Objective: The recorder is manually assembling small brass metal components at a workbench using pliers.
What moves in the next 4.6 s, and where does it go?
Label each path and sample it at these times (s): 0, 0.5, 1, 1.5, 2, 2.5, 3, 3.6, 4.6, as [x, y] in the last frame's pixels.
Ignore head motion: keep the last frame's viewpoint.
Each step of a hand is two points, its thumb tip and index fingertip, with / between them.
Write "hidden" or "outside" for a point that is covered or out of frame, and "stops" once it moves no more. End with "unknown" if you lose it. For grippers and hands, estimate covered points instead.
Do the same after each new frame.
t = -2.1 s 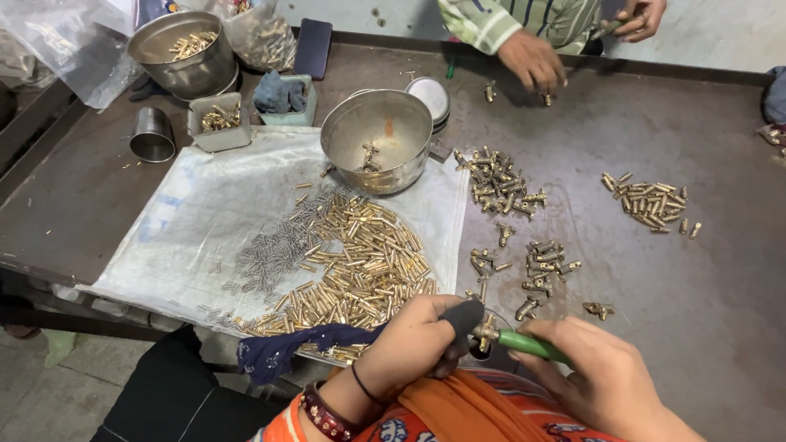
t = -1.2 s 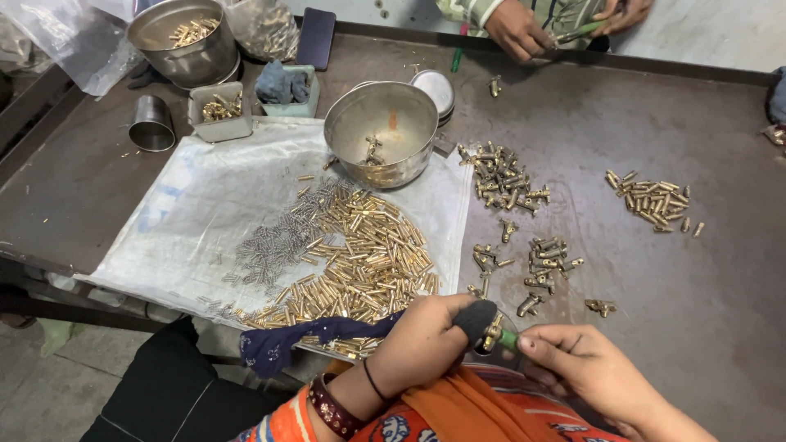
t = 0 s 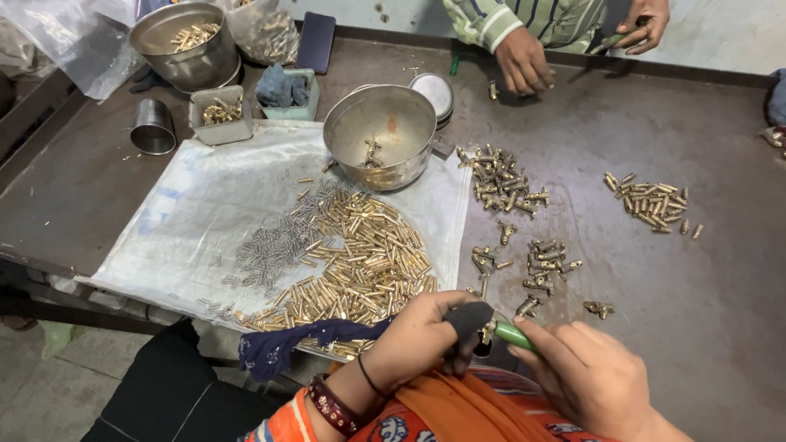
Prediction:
green-handled hand tool: [515, 336] [521, 353] [533, 348] [541, 344] [534, 310] [601, 173] [537, 237] [520, 259] [677, 243]
brass valve body: [486, 329] [493, 338] [481, 324] [479, 316] [496, 317] [531, 186] [564, 65] stops
brass valve body: hidden hidden hidden hidden hidden hidden hidden [488, 262] [440, 291]
left hand: [466, 325]/[487, 323] [476, 333]/[494, 330] [471, 313]/[475, 331] [464, 322]/[489, 311] [462, 326]/[489, 289] [443, 318]/[468, 290] [458, 312]/[479, 296] [444, 317]/[460, 274] [448, 307]/[458, 296]
right hand: [520, 349]/[526, 317] [530, 347]/[526, 374] [537, 364]/[531, 340] [540, 362]/[543, 330] [519, 325]/[521, 317] [589, 178]/[587, 180] [530, 244]/[537, 229] [509, 265]/[508, 259] [659, 245]/[666, 245]

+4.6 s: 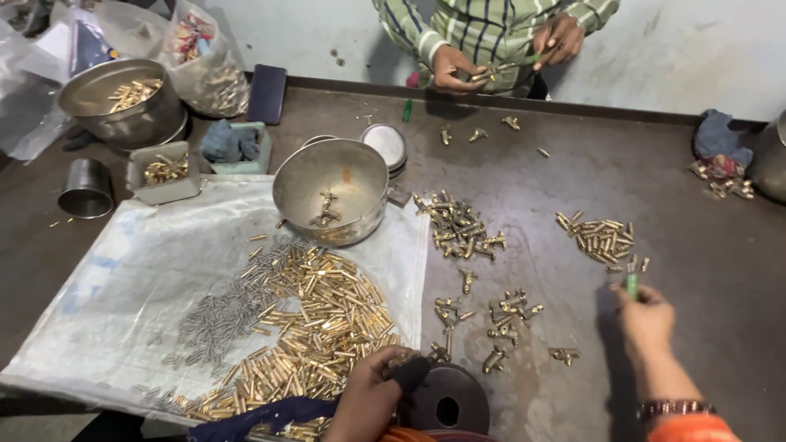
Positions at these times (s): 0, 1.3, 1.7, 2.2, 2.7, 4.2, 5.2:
green-handled hand tool: [631, 284] [492, 375] [498, 381] [496, 420] [474, 437] [491, 386] outside
brass valve body: [399, 361] [450, 377] [433, 382] [424, 417] [436, 424] hidden [443, 436]
left hand: [408, 379]/[418, 365] [433, 403]/[460, 362] [425, 414]/[451, 380] [415, 439]/[431, 403] outside/[445, 428] [438, 398]/[455, 384] outside/[446, 425]
right hand: [615, 287]/[622, 286] [473, 389]/[469, 352] [501, 399]/[494, 358] outside/[488, 403] outside/[479, 421] [498, 407]/[494, 379] outside/[498, 435]

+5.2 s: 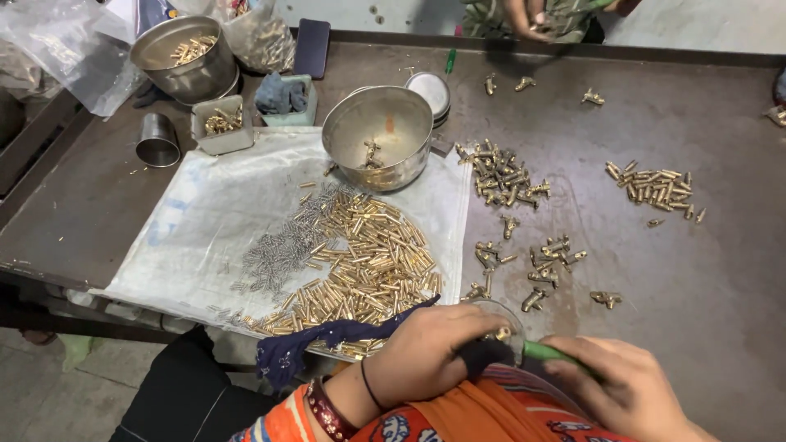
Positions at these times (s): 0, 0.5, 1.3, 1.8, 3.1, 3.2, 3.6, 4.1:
green-handled hand tool: [545, 352] [539, 352] [526, 353] [542, 347] [543, 349] [543, 349] [541, 354] [547, 352]
brass valve body: [499, 334] [499, 341] [489, 340] [489, 335] [492, 338] [492, 338] [498, 346] [474, 324]
left hand: [469, 355]/[503, 323] [470, 362]/[516, 334] [478, 353]/[504, 333] [472, 351]/[499, 327] [463, 361]/[498, 330] [462, 363]/[500, 331] [466, 370]/[506, 336] [483, 343]/[488, 327]
right hand: [551, 372]/[550, 344] [550, 366]/[540, 354] [544, 363]/[540, 354] [535, 361]/[543, 341] [539, 363]/[536, 341] [540, 364]/[536, 344] stops

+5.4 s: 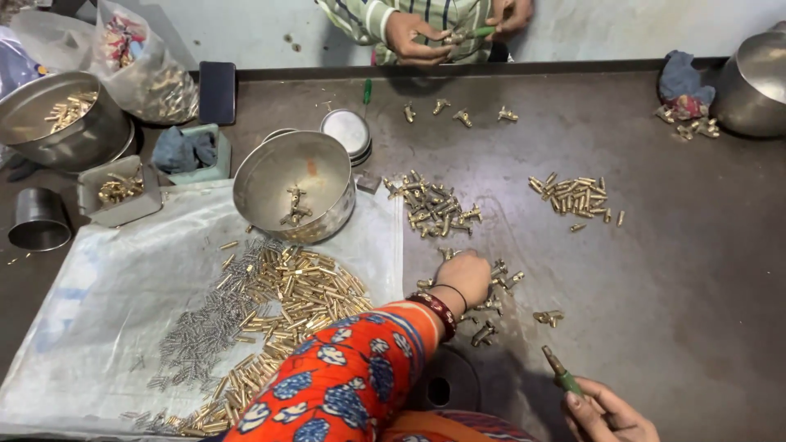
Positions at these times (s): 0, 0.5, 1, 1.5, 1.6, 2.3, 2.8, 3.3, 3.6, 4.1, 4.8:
green-handled hand tool: [566, 381] [532, 362] [485, 402] [478, 405] [491, 415] [480, 413] [483, 425] [467, 416] [479, 401] [489, 420] [470, 399]
brass valve body: hidden [474, 331] [447, 390] [447, 422] [450, 418] [442, 408] [431, 409] [437, 407] [442, 413] [420, 396] [432, 406]
left hand: [480, 286]/[476, 277] [470, 338]/[478, 320] [436, 379]/[456, 380] [407, 425]/[449, 394] [408, 424]/[453, 392] [420, 406]/[443, 391] [421, 390]/[437, 389] [428, 395]/[442, 392] [407, 422]/[446, 389] [404, 391]/[432, 377] [404, 411]/[435, 382]
right hand: [570, 395]/[568, 384] [543, 382]/[540, 356] [498, 414]/[497, 384] [494, 408]/[486, 413] [499, 407]/[490, 419] [486, 432]/[482, 403] [486, 439]/[490, 415] [475, 432]/[481, 405] [498, 404]/[499, 417] [489, 441]/[494, 408] [482, 411]/[481, 395]

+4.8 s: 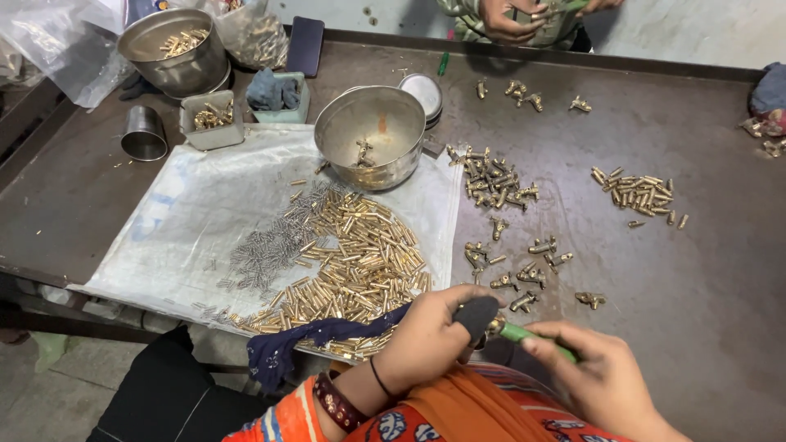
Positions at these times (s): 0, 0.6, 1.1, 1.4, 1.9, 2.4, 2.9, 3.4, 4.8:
green-handled hand tool: [523, 335] [518, 332] [518, 338] [532, 346] [534, 341] [542, 340] [614, 332] [641, 364] [615, 345]
brass valve body: [495, 325] [488, 322] [485, 325] [483, 331] [482, 325] [495, 311] [465, 274] hidden hidden
brass valve body: [504, 282] [504, 282] [504, 282] [504, 282] [504, 282] [504, 282] [504, 282] hidden [521, 286]
left hand: [468, 325]/[501, 305] [482, 307]/[496, 307] [474, 315]/[490, 316] [478, 313]/[494, 309] [478, 304]/[490, 313] [487, 291]/[498, 299] [453, 285]/[467, 267] [507, 279]/[511, 272] [536, 307]/[546, 295]
right hand: [534, 346]/[534, 334] [527, 343]/[532, 325] [521, 353]/[524, 325] [529, 362]/[527, 337] [533, 359]/[536, 328] [532, 356]/[535, 330] [608, 348]/[609, 332] [640, 378]/[648, 364] [620, 361]/[620, 336]

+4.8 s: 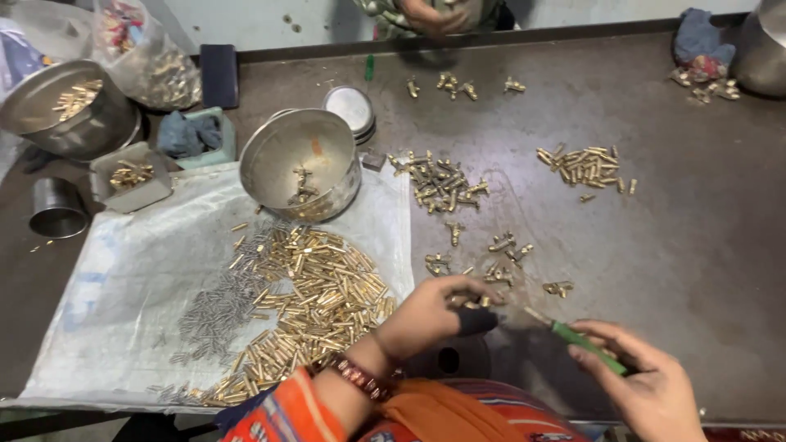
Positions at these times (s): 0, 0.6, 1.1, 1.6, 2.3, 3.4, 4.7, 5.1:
green-handled hand tool: [577, 339] [512, 340] [521, 331] [532, 330] [509, 348] [665, 289] [587, 287] [630, 271]
brass valve body: [473, 300] [415, 318] [403, 327] [422, 338] [453, 316] [437, 322] hidden hidden
left hand: [490, 322]/[499, 305] [422, 329]/[431, 312] [396, 315]/[411, 311] [452, 344]/[455, 330] [466, 330]/[472, 322] [452, 332]/[465, 315] [443, 327]/[457, 316] [439, 331]/[455, 316]
right hand: [584, 355]/[581, 329] [516, 357]/[507, 324] [525, 347]/[521, 324] [549, 345]/[538, 327] [514, 364]/[506, 345] [642, 289]/[660, 289] [595, 294]/[586, 279] [613, 280]/[627, 267]

